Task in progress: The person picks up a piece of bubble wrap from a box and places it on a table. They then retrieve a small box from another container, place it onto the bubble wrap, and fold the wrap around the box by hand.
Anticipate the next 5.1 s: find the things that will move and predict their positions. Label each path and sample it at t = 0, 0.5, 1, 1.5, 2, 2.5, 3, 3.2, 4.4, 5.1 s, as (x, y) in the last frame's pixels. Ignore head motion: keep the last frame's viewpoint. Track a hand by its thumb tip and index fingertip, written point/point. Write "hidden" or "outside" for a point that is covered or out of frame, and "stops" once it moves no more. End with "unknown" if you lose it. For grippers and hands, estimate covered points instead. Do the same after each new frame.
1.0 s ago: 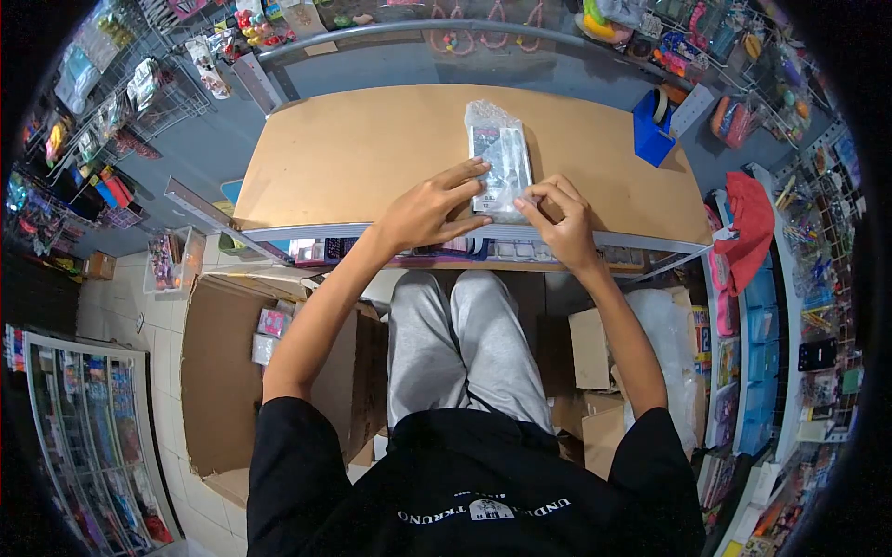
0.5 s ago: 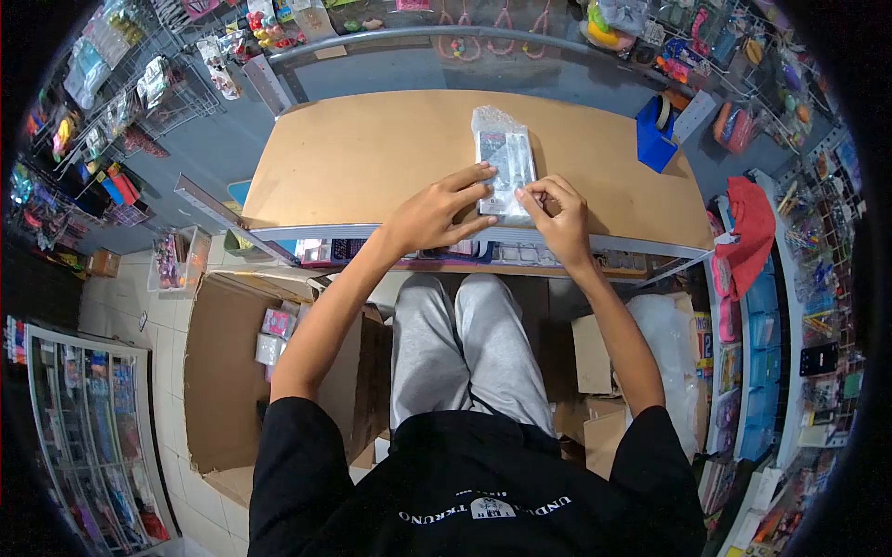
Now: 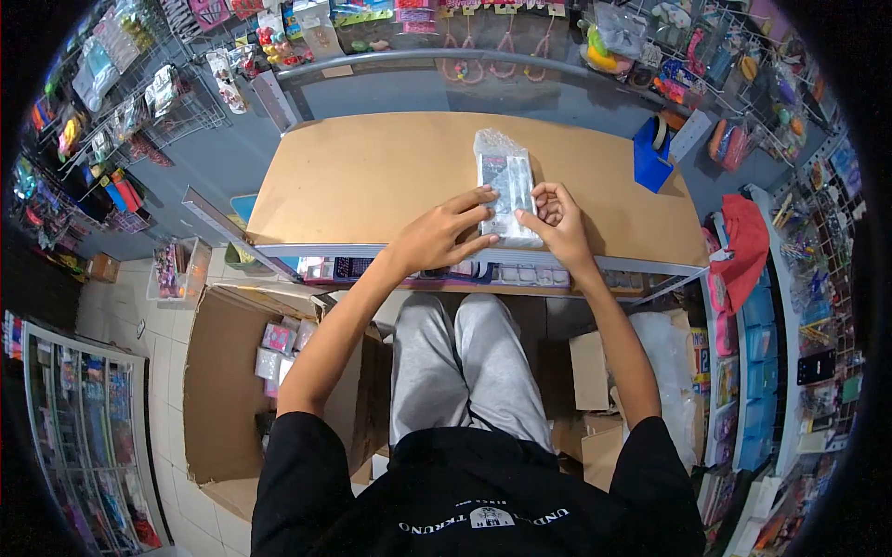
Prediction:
clear bubble wrap sheet: (507, 189) (508, 189) (510, 199) (531, 201) (526, 208) (528, 207) (530, 207) (533, 209) (533, 214) (512, 214)
left hand: (492, 242)/(489, 219) (487, 240)/(488, 213) (479, 229)/(474, 170) (480, 218)/(467, 212) (466, 210)/(459, 212) (468, 213)/(463, 212) (499, 203)/(493, 187) (498, 196)/(492, 185) (503, 217)/(526, 184) (503, 216)/(512, 187)
right hand: (516, 216)/(530, 198) (538, 192)/(543, 188) (508, 220)/(528, 175) (512, 244)/(536, 202) (510, 242)/(524, 204) (509, 237)/(522, 200) (512, 239)/(522, 201) (512, 239)/(522, 202) (576, 210)/(584, 211) (513, 171)/(523, 171)

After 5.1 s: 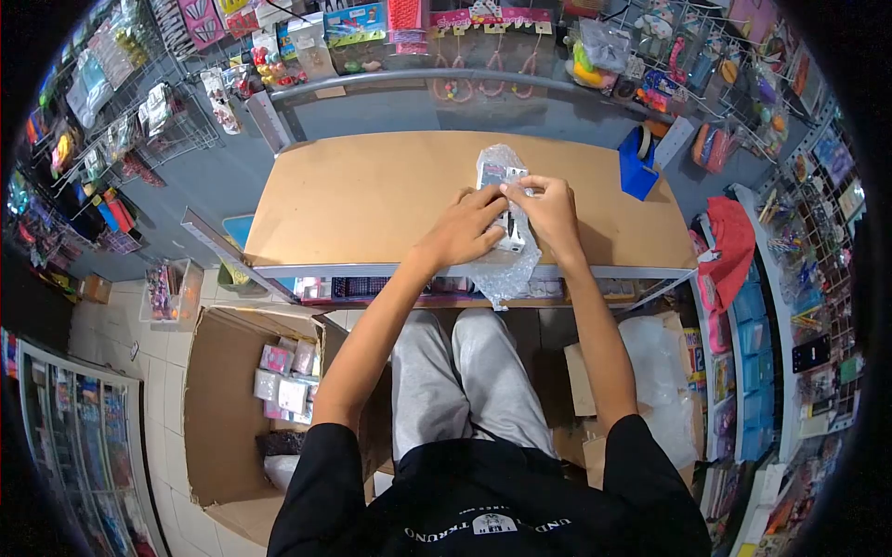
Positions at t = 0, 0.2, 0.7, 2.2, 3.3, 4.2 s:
clear bubble wrap sheet: (506, 230) (502, 232) (501, 232) (502, 212) (505, 200) (506, 199)
left hand: (498, 232)/(505, 204) (498, 224)/(495, 203) (495, 216)/(487, 200) (470, 245)/(494, 205) (483, 233)/(479, 221) (484, 222)/(498, 209)
right hand: (506, 188)/(515, 187) (503, 192)/(508, 190) (523, 192)/(516, 183) (525, 266)/(516, 251) (513, 227)/(519, 229) (513, 214)/(529, 202)

